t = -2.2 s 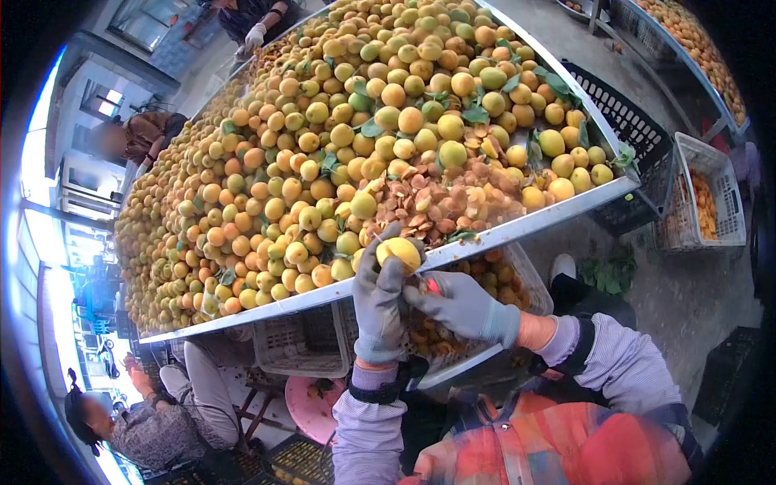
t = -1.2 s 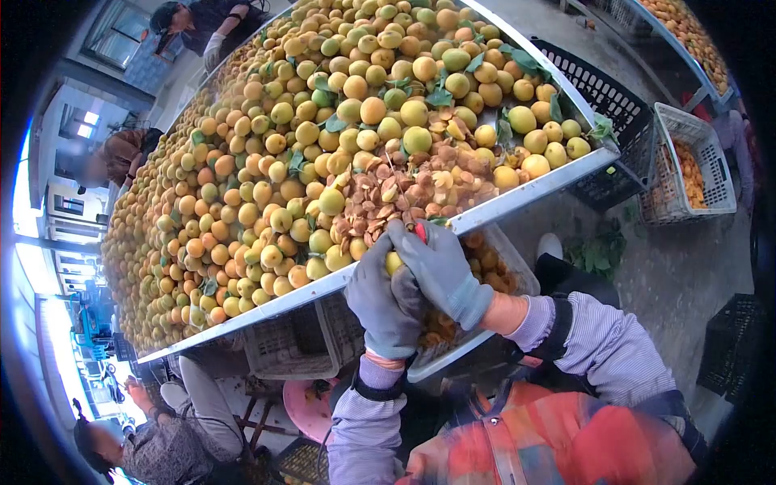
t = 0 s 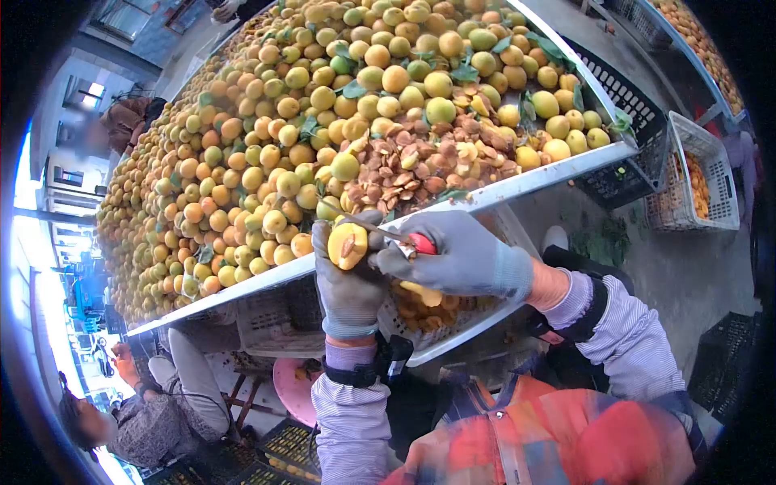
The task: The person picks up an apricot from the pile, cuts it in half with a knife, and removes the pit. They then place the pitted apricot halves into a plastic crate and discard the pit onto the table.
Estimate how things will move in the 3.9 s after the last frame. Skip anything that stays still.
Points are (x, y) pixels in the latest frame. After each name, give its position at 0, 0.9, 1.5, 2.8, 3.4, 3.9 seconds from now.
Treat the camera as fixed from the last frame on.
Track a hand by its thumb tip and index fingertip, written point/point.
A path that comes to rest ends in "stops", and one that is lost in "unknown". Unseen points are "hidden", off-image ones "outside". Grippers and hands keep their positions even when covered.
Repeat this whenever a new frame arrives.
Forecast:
red-handled curved knife: (406, 241) (463, 180) (404, 256) (461, 164) (477, 176) (482, 171)
yellow apricot: (347, 245) (445, 282) hidden (476, 290) (487, 290) (483, 287)
left hand: (318, 239)/(355, 213) (424, 252)/(459, 266) (419, 257)/(468, 279) (489, 290)/(497, 284) (496, 292)/(503, 288) (495, 284)/(504, 289)
right hand: (389, 263)/(409, 266) (406, 221)/(409, 219) (375, 295)/(389, 290) (437, 164)/(453, 206) (446, 197)/(448, 232) (454, 175)/(461, 222)

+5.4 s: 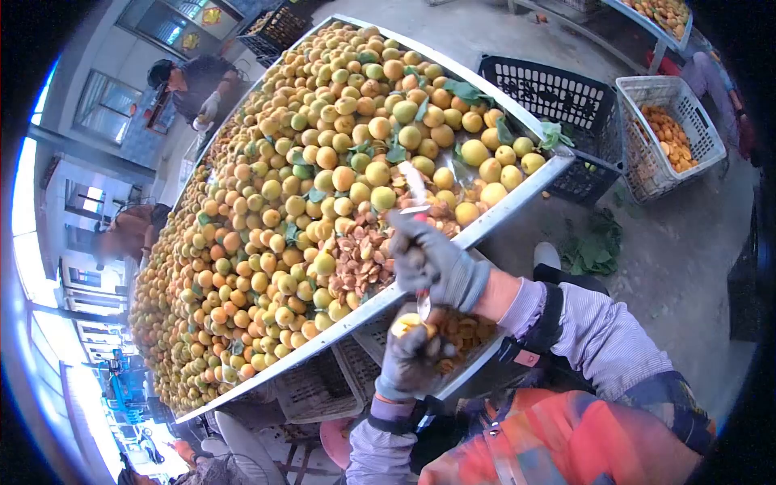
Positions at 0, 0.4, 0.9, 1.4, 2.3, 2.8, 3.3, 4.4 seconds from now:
red-handled curved knife: (420, 212) (451, 185) (450, 184) (411, 218) (384, 261) (392, 257) (376, 292) (368, 308)
yellow apricot: (412, 326) (327, 275) (306, 289) hidden hidden hidden hidden hidden
orange apricot: hidden hidden hidden hidden (265, 261) (286, 257) (298, 300) (335, 304)
left hand: (423, 327)/(432, 317) (344, 269)/(342, 258) (322, 279)/(306, 258) (329, 321)/(314, 302) (300, 257)/(278, 259) (298, 255)/(277, 261) (296, 318)/(289, 282) (335, 320)/(336, 287)
right hand: (397, 216)/(407, 246) (428, 165)/(424, 192) (429, 170)/(418, 197) (388, 215)/(392, 244) (369, 270)/(377, 293) (376, 270)/(384, 290) (363, 303)/(370, 315) (368, 320)/(376, 336)

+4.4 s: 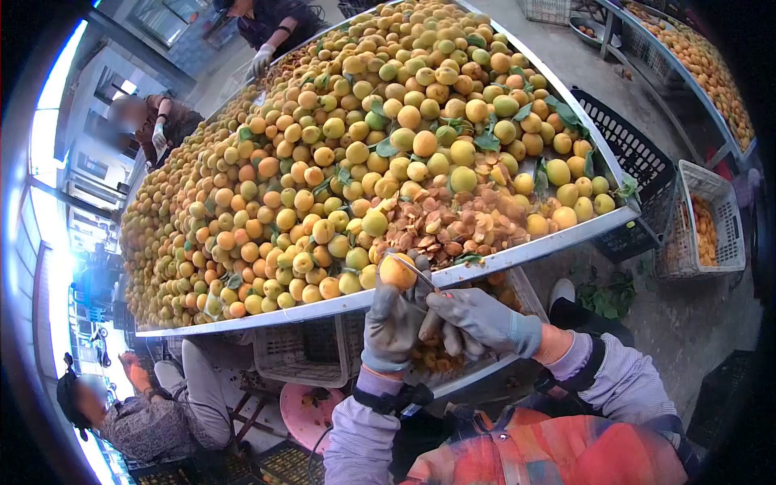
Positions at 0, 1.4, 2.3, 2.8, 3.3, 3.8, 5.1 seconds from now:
red-handled curved knife: (433, 287) (436, 297) (437, 302) (438, 303) (437, 306) (439, 306) (425, 273)
orange apricot: (398, 272) (415, 281) (415, 284) (416, 282) (419, 283) (421, 284) (423, 291)
left hand: (389, 290)/(394, 252) (408, 283)/(412, 256) (402, 284)/(419, 260) (412, 288)/(429, 267) (394, 283)/(436, 273) (399, 282)/(442, 275) (394, 286)/(415, 267)
right hand: (435, 301)/(426, 320) (428, 308)/(434, 334) (422, 313)/(426, 328) (425, 315)/(417, 319) (425, 317)/(419, 328) (425, 314)/(423, 327) (409, 281)/(426, 276)

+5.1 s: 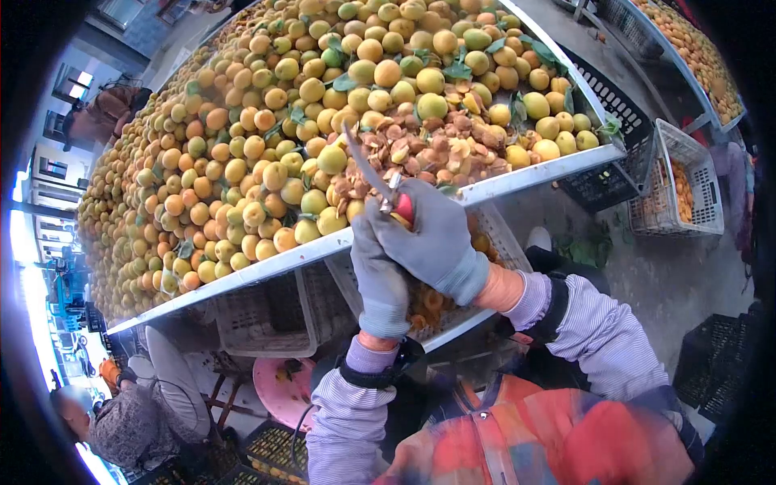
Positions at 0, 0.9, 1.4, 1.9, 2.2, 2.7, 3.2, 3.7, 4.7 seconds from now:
red-handled curved knife: (395, 201) (463, 180) (423, 198) (515, 114) (516, 125) (479, 170) (500, 126) (487, 141) (510, 118)
orange apricot: (395, 221) (441, 221) (397, 227) (421, 237) (450, 251) (446, 265) (446, 249) (445, 244) hidden
left hand: (358, 220)/(382, 199) (434, 246)/(399, 196) (413, 243)/(389, 197) (429, 247)/(423, 213) (449, 256)/(452, 229) (447, 256)/(452, 232) (452, 251)/(448, 219) (452, 243)/(445, 218) (306, 122)/(302, 128)
right hand: (376, 212)/(396, 207) (446, 214)/(428, 175) (408, 217)/(411, 212) (483, 122)/(451, 130) (497, 125)/(456, 155) (426, 185)/(431, 216) (470, 130)/(443, 147) (465, 116)/(460, 149) (499, 86)/(468, 112)

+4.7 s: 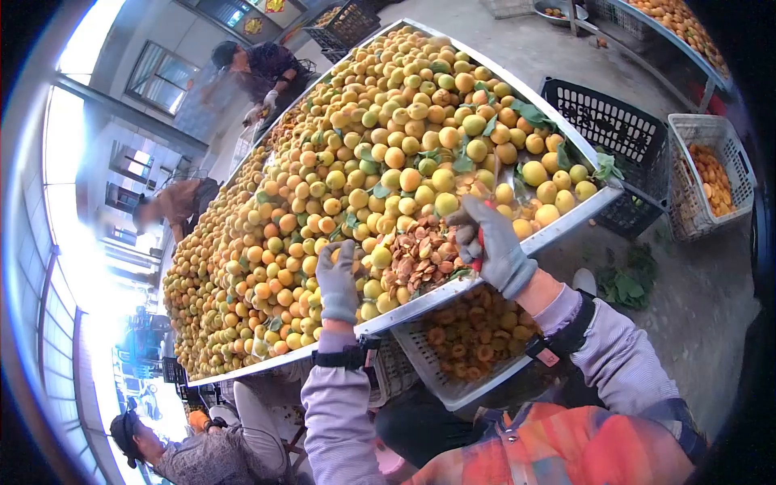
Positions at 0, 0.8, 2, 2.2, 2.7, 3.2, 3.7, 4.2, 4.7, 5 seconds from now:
red-handled curved knife: (485, 216) (474, 230) (466, 241) (463, 240) (481, 227) (477, 224) (440, 259) (439, 283) (438, 295) (441, 289)
pale yellow-green apricot: hidden hidden hidden hidden hidden (352, 180) (357, 258) (412, 302) (422, 309) (424, 306)
left hand: (351, 242)/(350, 245) (605, 353)/(644, 309) (648, 369)/(670, 344) (659, 353)/(675, 330) (374, 242)/(374, 230) (365, 205)/(359, 184) (369, 268)/(352, 233) (412, 317)/(401, 278) (425, 327)/(421, 289) (427, 325)/(421, 285)
right hand: (470, 194)/(454, 219) (456, 226)/(447, 252) (447, 239)/(442, 263) (443, 241)/(438, 264) (466, 220)/(456, 247) (460, 222)/(452, 251) (426, 269)/(425, 287) (422, 294)/(442, 323) (429, 307)/(452, 336) (431, 300)/(444, 319)

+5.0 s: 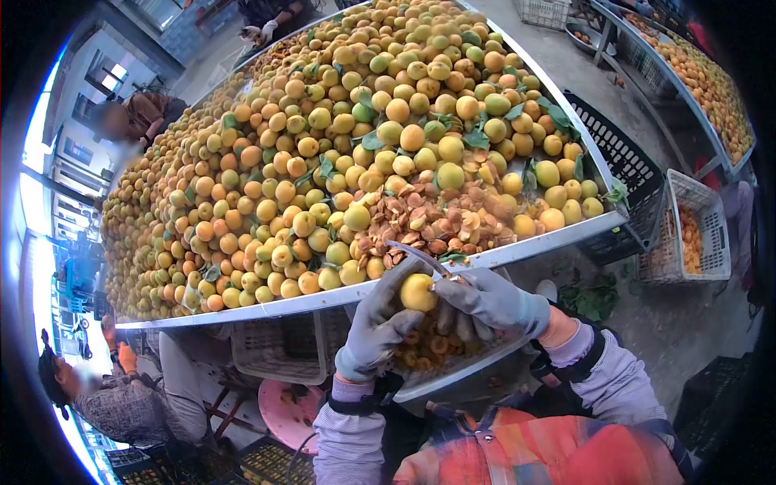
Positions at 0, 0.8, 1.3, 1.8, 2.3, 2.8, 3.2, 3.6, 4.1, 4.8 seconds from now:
red-handled curved knife: (446, 275) (447, 278) (447, 288) (444, 293) (451, 322) (448, 296) (445, 297) (441, 299) (425, 302) (425, 300)
pale yellow-green apricot: (418, 292) (420, 297) (424, 306) (424, 303) (426, 303) (406, 283) (404, 281) (407, 275) (401, 281) (399, 282)
left hand: (422, 317)/(416, 265) (421, 313)/(421, 268) (424, 319)/(430, 280) (425, 322)/(425, 277) (429, 324)/(425, 277) (412, 309)/(399, 258) (412, 303)/(396, 254) (412, 291)/(402, 251) (393, 292)/(403, 258) (398, 287)/(403, 263)
right hand: (438, 288)/(438, 311) (436, 283)/(438, 310) (434, 296)/(440, 322) (451, 278)/(467, 328) (462, 289)/(466, 345) (441, 304)/(454, 347) (436, 308)/(445, 337) (428, 310)/(444, 334) (410, 311)/(419, 322) (411, 314)/(420, 326)

